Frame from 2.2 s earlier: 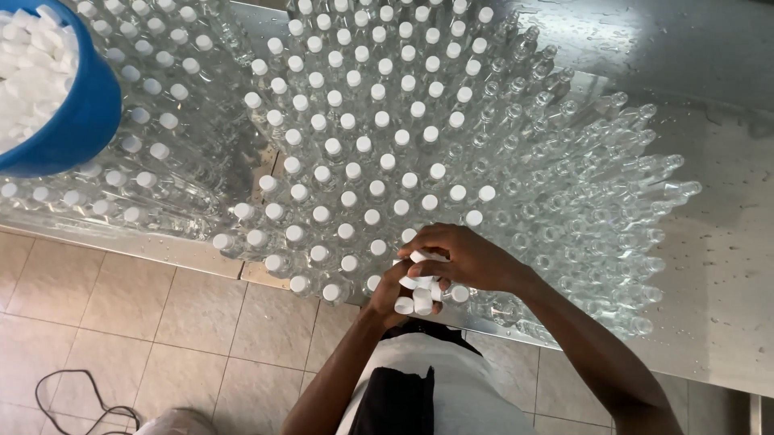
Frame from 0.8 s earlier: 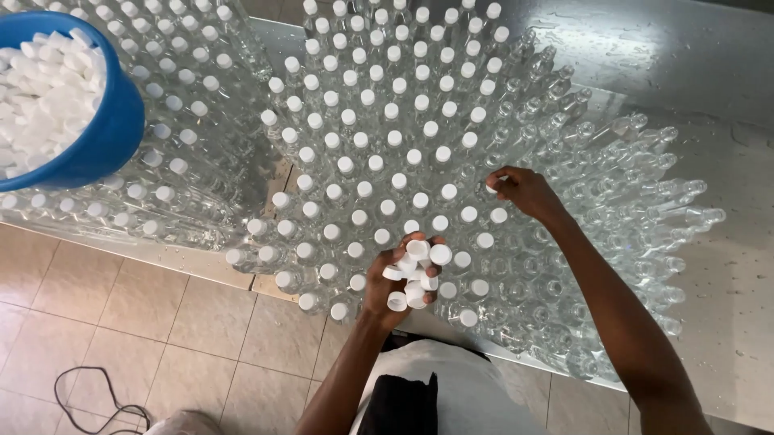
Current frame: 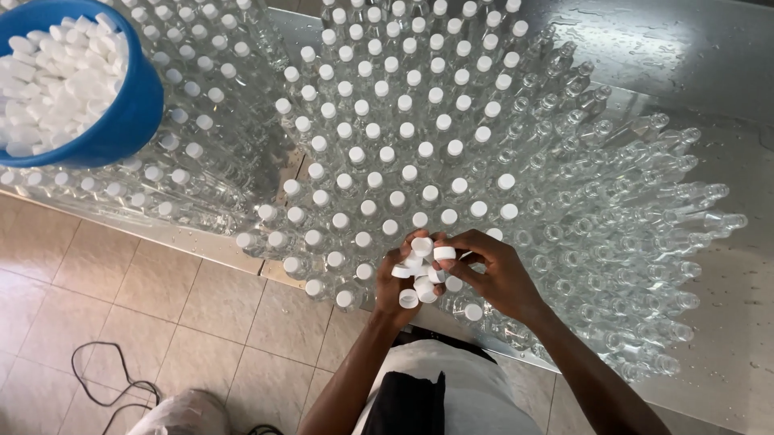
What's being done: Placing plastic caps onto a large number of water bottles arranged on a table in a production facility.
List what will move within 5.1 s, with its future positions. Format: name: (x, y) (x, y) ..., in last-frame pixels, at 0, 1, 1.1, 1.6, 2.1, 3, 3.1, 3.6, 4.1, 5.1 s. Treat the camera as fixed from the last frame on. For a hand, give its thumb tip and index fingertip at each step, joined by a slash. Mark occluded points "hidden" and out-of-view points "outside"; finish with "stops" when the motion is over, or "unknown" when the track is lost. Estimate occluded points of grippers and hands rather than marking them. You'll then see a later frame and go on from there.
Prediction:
handful of white caps: (418, 274) (409, 276) (408, 275) (417, 264) (429, 258) (419, 246) (415, 245) (393, 253) (386, 268) (327, 329)
white bottle cap: (444, 253) (483, 162) stops
white bottle cap: hidden hidden hidden hidden hidden (517, 190) (524, 189) (507, 156) stops
left hand: (407, 247)/(426, 234) (394, 252)/(412, 239) (393, 251)/(411, 237) (402, 239)/(419, 228) (416, 231)/(437, 218) (418, 218)/(431, 204) (412, 216)/(424, 202) (386, 226)/(400, 208) (378, 240)/(386, 224) (324, 297)/(343, 278)
right hand: (442, 265)/(437, 240) (480, 159)/(476, 146) (480, 159)/(478, 157) (475, 161)/(472, 165) (471, 173)/(464, 157) (522, 180)/(508, 176) (524, 185)/(519, 176) (503, 150)/(502, 146) (505, 145)/(503, 149) (410, 307)/(417, 292)

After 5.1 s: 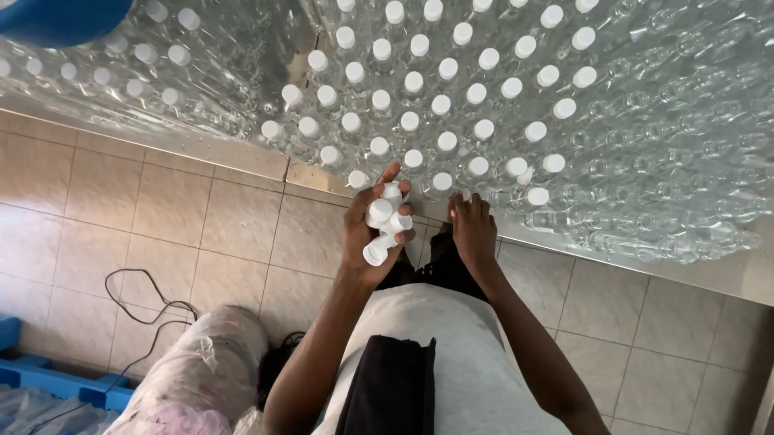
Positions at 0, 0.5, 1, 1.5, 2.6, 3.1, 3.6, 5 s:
handful of white caps: (386, 224) (396, 217) (449, 196) (513, 153) (482, 126) (496, 105) (529, 129) (498, 114)
white bottle cap: hidden hidden hidden hidden hidden hidden (524, 107) outside
white bottle cap: (466, 196) (459, 207) (532, 222) (542, 162) hidden hidden hidden hidden
left hand: (381, 188)/(399, 167) (395, 183)/(416, 165) (453, 161)/(472, 147) (520, 114)/(534, 99) (477, 92)/(496, 72) (493, 70)/(511, 50) (529, 53)/(546, 59) (495, 75)/(504, 68)
right hand: (452, 209)/(459, 193) (442, 223)/(454, 210) (552, 196)/(534, 200) (514, 167)/(514, 153) (613, 17)/(607, 20) (608, 12)/(605, 14) (515, 128)/(516, 98) outside

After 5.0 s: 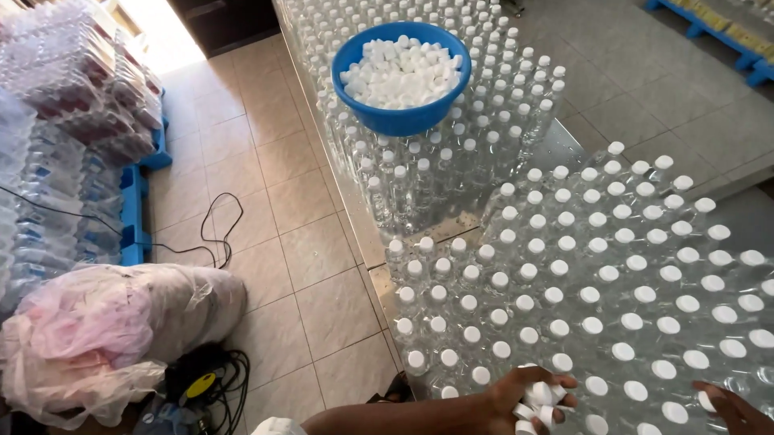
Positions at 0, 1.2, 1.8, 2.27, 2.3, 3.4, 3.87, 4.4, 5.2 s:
handful of white caps: (538, 407) outside outside outside outside outside outside (534, 421) outside
white bottle cap: hidden hidden hidden hidden hidden outside (686, 411) (739, 390) (741, 387)
left hand: (560, 381)/(571, 384) outside (587, 421)/outside (598, 425)/outside (599, 426)/outside (588, 419)/(593, 425) (570, 409)/(577, 419) (566, 396)/(563, 402) outside
right hand: (698, 376)/(691, 376) outside (740, 427)/(744, 424) (753, 424)/(733, 425) (753, 422)/(733, 427) outside (674, 424)/(704, 400) (743, 383)/(726, 384) (637, 411)/(633, 393)

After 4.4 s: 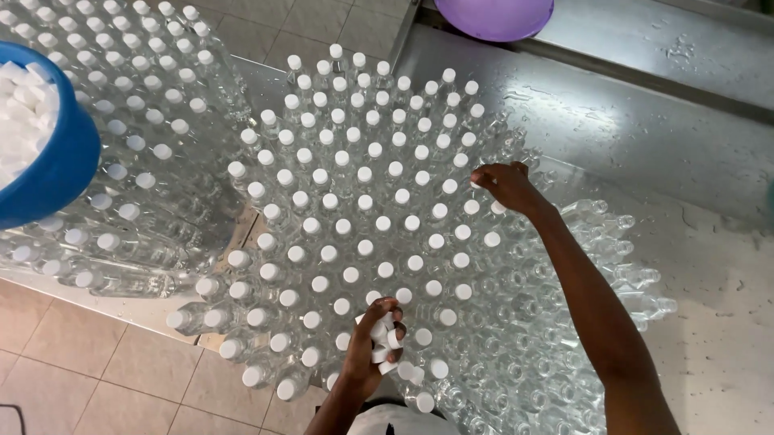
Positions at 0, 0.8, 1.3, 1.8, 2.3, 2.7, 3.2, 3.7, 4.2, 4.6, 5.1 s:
handful of white caps: (386, 342) (411, 350) (423, 380) (395, 350) (402, 354) (403, 353) (408, 348) (409, 346) (414, 355) (388, 340) (390, 332)
white bottle cap: hidden hidden (431, 341) (507, 171) (500, 175) stops
white bottle cap: hidden hidden hidden hidden hidden hidden hidden hidden (444, 275) (484, 156) (482, 157)
left hand: (389, 303)/(393, 306) (435, 324)/(438, 331) (457, 365)/(446, 356) (414, 320)/(405, 320) (422, 322)/(413, 323) (422, 326)/(414, 324) (424, 319)/(417, 316) (414, 305)/(436, 295) (421, 302)/(445, 300) (391, 300)/(402, 302) (393, 293)/(403, 297)
right hand: (475, 175)/(472, 182) (434, 262)/(426, 251) (434, 353)/(420, 341) (507, 175)/(498, 163) (501, 181)/(492, 167) (499, 170)/(496, 175) (496, 172)/(489, 175) (469, 226)/(458, 210) (444, 287)/(436, 270) (473, 158)/(482, 154) (480, 152)/(478, 155)

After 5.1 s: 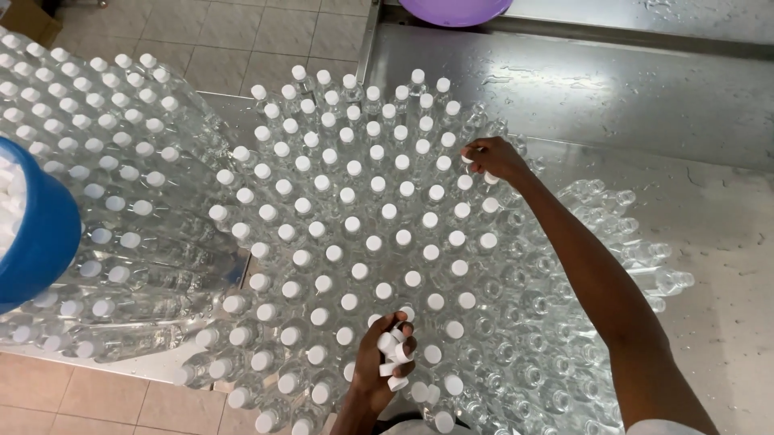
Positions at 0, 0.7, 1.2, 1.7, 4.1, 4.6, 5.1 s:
handful of white caps: (394, 356) (387, 363) (376, 357) (370, 364) (378, 362) (389, 354) (381, 355)
white bottle cap: hidden hidden (385, 387) (447, 290) (509, 132) hidden hidden
left hand: (392, 315)/(403, 318) (382, 324)/(390, 328) (363, 324)/(374, 324) (360, 334)/(367, 332) (367, 334)/(373, 334) (378, 326)/(384, 329) (373, 326)/(379, 325)
right hand: (464, 152)/(463, 154) (468, 147)/(475, 139) (383, 403)/(385, 363) (455, 295)/(440, 274) (510, 124)/(499, 127) unknown

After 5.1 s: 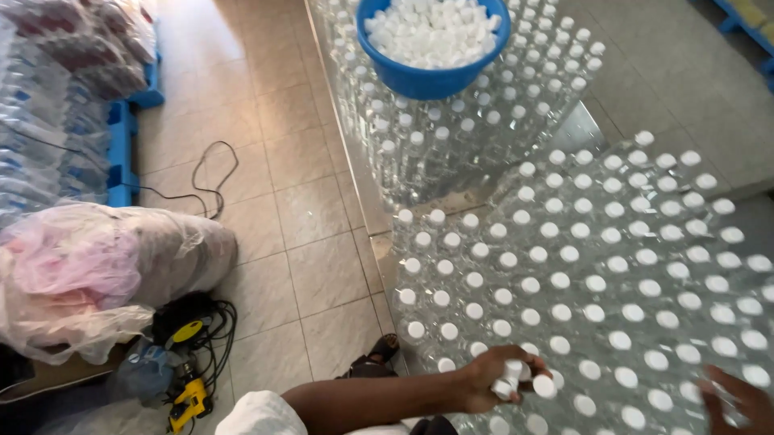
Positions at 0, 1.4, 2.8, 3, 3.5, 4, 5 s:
handful of white caps: (512, 379) (501, 380) outside (543, 434) (489, 364) (516, 380) outside
white bottle cap: hidden hidden outside (694, 427) outside outside outside
left hand: (533, 359)/(538, 365) (520, 367)/(526, 358) outside (591, 415)/outside (498, 327)/(510, 344) (538, 352)/(534, 359) outside
right hand: (702, 385)/(710, 368) (767, 350)/(768, 362) (590, 434)/(586, 408) (635, 419)/(630, 387) outside outside outside

